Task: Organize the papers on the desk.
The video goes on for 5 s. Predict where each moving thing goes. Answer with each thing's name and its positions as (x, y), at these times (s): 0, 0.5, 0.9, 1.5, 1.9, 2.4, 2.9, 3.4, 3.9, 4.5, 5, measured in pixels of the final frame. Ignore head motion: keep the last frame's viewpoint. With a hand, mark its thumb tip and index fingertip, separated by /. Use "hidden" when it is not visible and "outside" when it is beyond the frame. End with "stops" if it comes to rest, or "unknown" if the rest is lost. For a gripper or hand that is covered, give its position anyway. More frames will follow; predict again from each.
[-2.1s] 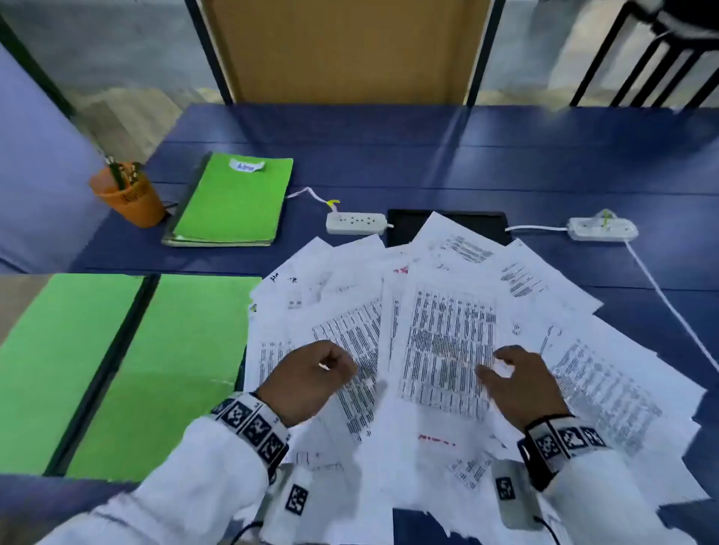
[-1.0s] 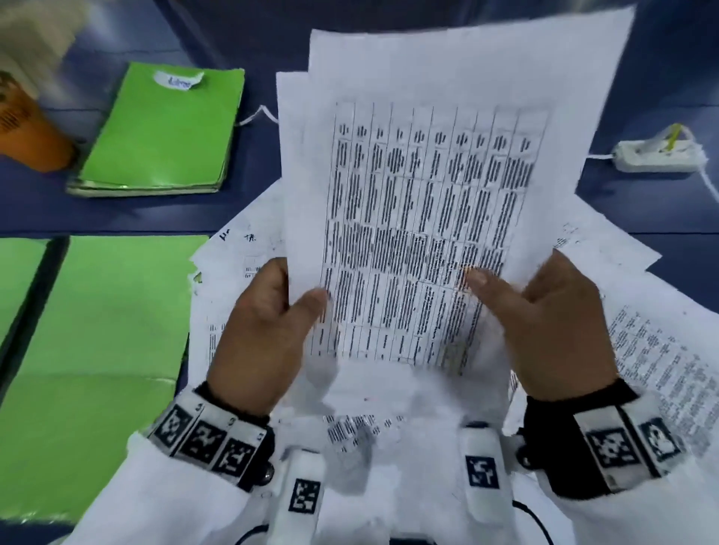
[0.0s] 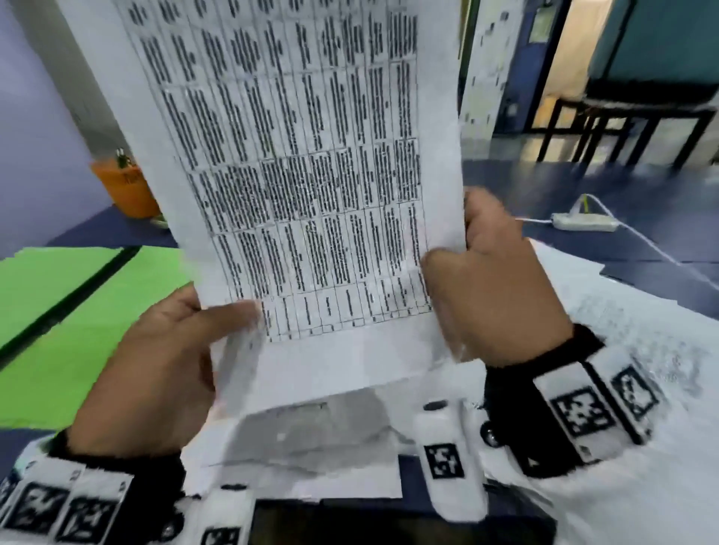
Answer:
stack of printed sheets: (303, 180) (202, 304) (177, 333) (241, 301) (336, 312) (349, 294) (571, 194) (495, 240) (449, 273) (409, 189) (404, 227)
sheet with printed table: (368, 324) (368, 324) (349, 334) (444, 214) (344, 315) (348, 295) hidden hidden hidden hidden hidden
table sheet marked ADMIN in red: hidden hidden hidden (420, 342) (420, 342) (420, 342) (420, 342) (409, 334) (372, 252) hidden hidden
left hand: (268, 317)/(260, 300) (159, 397)/(167, 391) (140, 406)/(148, 396) (200, 359)/(211, 348) (271, 381)/(291, 348) (276, 335)/(295, 307) (372, 284)/(354, 286) (367, 307)/(352, 294) (360, 262)/(375, 255) (342, 251)/(349, 215) (348, 297)/(358, 276)
right hand: (435, 256)/(414, 222) (435, 323)/(458, 310) (390, 358)/(418, 349) (515, 221)/(529, 193) (438, 347)/(444, 319) (414, 333)/(409, 313) (565, 261)/(577, 253) (528, 283)/(529, 267) (490, 303)/(487, 292) (475, 258)/(503, 189) (472, 295)/(459, 274)

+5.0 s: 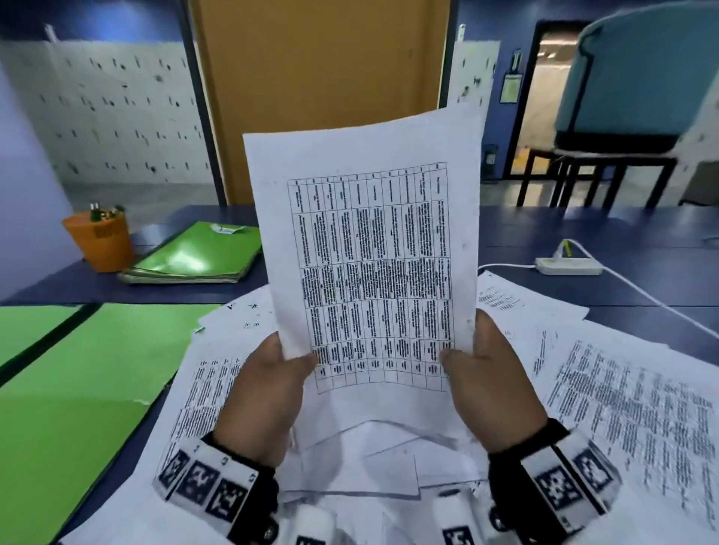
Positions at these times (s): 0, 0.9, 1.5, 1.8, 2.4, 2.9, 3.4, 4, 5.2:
stack of printed sheets: (376, 281) (336, 300) (331, 295) (325, 293) (306, 281) (380, 332) (349, 360) (370, 291) (349, 272)
table sheets with small pink mark: (635, 410) (652, 468) (632, 463) (584, 433) (430, 285) (398, 326) hidden hidden hidden
left hand: (316, 360)/(328, 336) (298, 358)/(302, 339) (296, 357)/(303, 333) (289, 357)/(293, 332) (304, 351)/(313, 326) (314, 353)/(320, 329) (312, 340)/(321, 308) (270, 328)/(284, 294) (269, 276)/(262, 246)
right hand: (452, 356)/(437, 333) (548, 432)/(504, 397) (546, 435)/(501, 405) (505, 389)/(503, 374) (464, 188)/(461, 168) (449, 253)/(442, 243) (409, 329)/(404, 359) (421, 297)/(424, 276) (409, 271)/(412, 277)

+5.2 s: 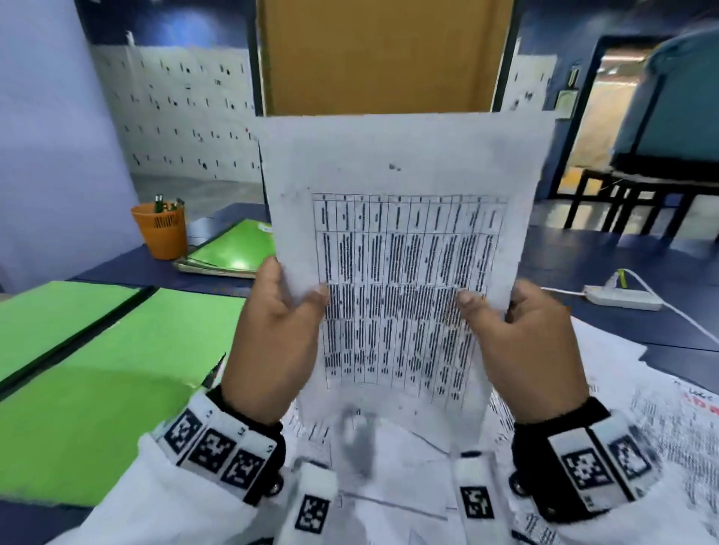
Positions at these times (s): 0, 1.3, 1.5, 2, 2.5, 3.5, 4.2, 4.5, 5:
stack of printed sheets: (402, 287) (579, 258) (569, 276) (565, 279) (479, 309) (439, 285) (423, 288) (476, 256) (599, 259)
table sheet with red number: (506, 390) (506, 390) (402, 368) (367, 365) (356, 334) hidden hidden hidden hidden
left hand: (323, 283)/(320, 253) (335, 314)/(320, 320) (359, 333)/(330, 337) (334, 354)/(308, 338) (348, 322)/(351, 302) (370, 274)/(351, 238) (364, 331)/(367, 310) (367, 306)/(373, 302) (433, 390)/(372, 380)
right hand: (462, 291)/(466, 297) (585, 312)/(594, 304) (583, 330)/(590, 317) (586, 328)/(590, 323) (527, 342)/(521, 324) (482, 315)/(530, 234) (470, 328)/(472, 308) (525, 296)/(527, 284) (608, 318)/(623, 304)

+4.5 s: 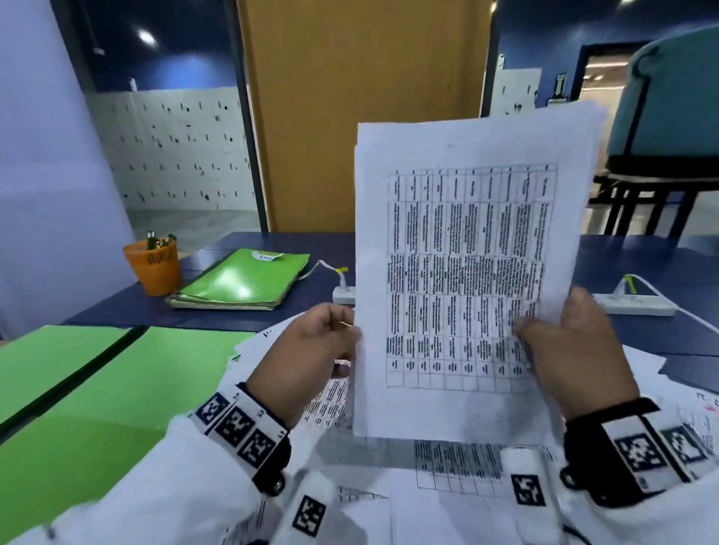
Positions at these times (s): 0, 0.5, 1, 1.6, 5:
stack of printed sheets: (466, 275) (600, 269) (565, 275) (471, 315) (264, 304)
table sheet marked ADMIN in red: (458, 466) (458, 466) (464, 445) (362, 303) hidden
left hand: (354, 336)/(360, 332) (434, 423)/(369, 414) (395, 406)/(392, 398) (347, 351)/(369, 318) (238, 365)/(247, 347)
right hand: (522, 316)/(523, 303) (617, 332)/(631, 316) (590, 336)/(596, 315) (519, 348)/(517, 339) unknown

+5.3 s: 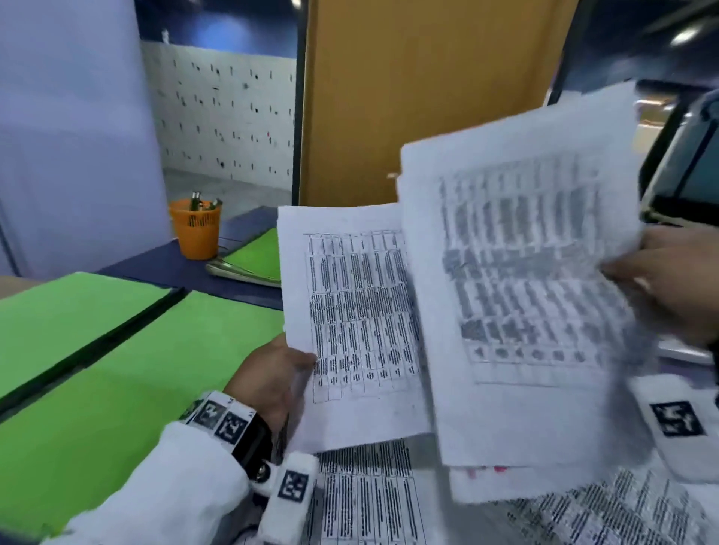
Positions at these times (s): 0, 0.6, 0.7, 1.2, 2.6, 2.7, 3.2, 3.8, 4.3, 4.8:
stack of printed sheets: (357, 320) (419, 297) (427, 256) (429, 311) (388, 308) (380, 306) (365, 298) (374, 309) (383, 313) (388, 320)
table sheets with red heading: (528, 275) (419, 296) hidden hidden hidden hidden hidden hidden hidden hidden
table sheet with torn corner: (607, 511) (607, 511) (607, 511) (607, 511) (607, 511) (613, 537) (611, 512) outside outside outside
left hand: (314, 368)/(326, 336) (343, 357)/(360, 327) (345, 340)/(360, 304) (355, 345)/(354, 314) (357, 366)/(370, 339) (352, 361)/(366, 345) (370, 359)/(365, 348) (345, 365)/(354, 364) (350, 368)/(362, 363) (354, 371)/(358, 352)
right hand: (592, 274)/(580, 268) (476, 293)/(496, 268) (488, 272)/(511, 253) (493, 352)/(499, 334) (664, 477)/outside (688, 494)/outside (690, 449)/(717, 444) outside outside outside

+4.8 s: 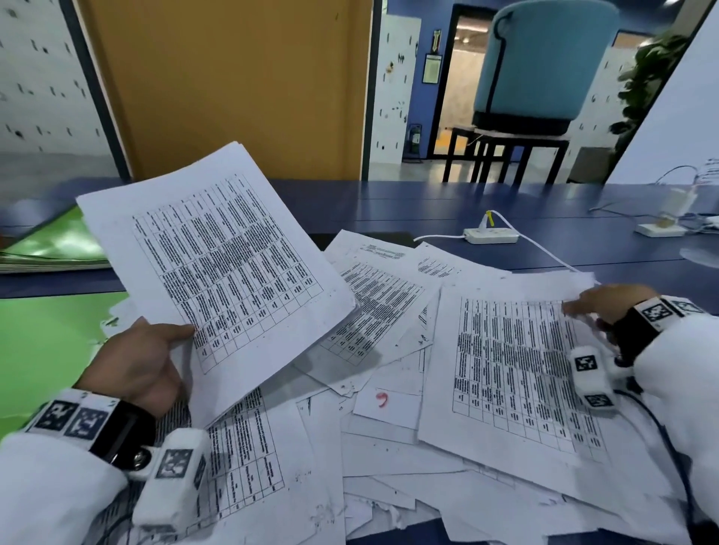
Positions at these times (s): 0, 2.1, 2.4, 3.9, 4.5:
stack of printed sheets: (222, 270) (168, 260) (208, 281) (270, 252) (394, 186)
table sheet with torn corner: (517, 371) (383, 179) (352, 219) (274, 255) hidden
left hand: (194, 330)/(199, 311) (140, 320)/(134, 288) (186, 323)/(183, 304) (189, 330)/(201, 292) (222, 270)/(211, 249)
right hand: (561, 320)/(572, 314) (385, 94)/(417, 61) (337, 81)/(359, 82) (336, 277)/(336, 253) (412, 230)/(423, 223)

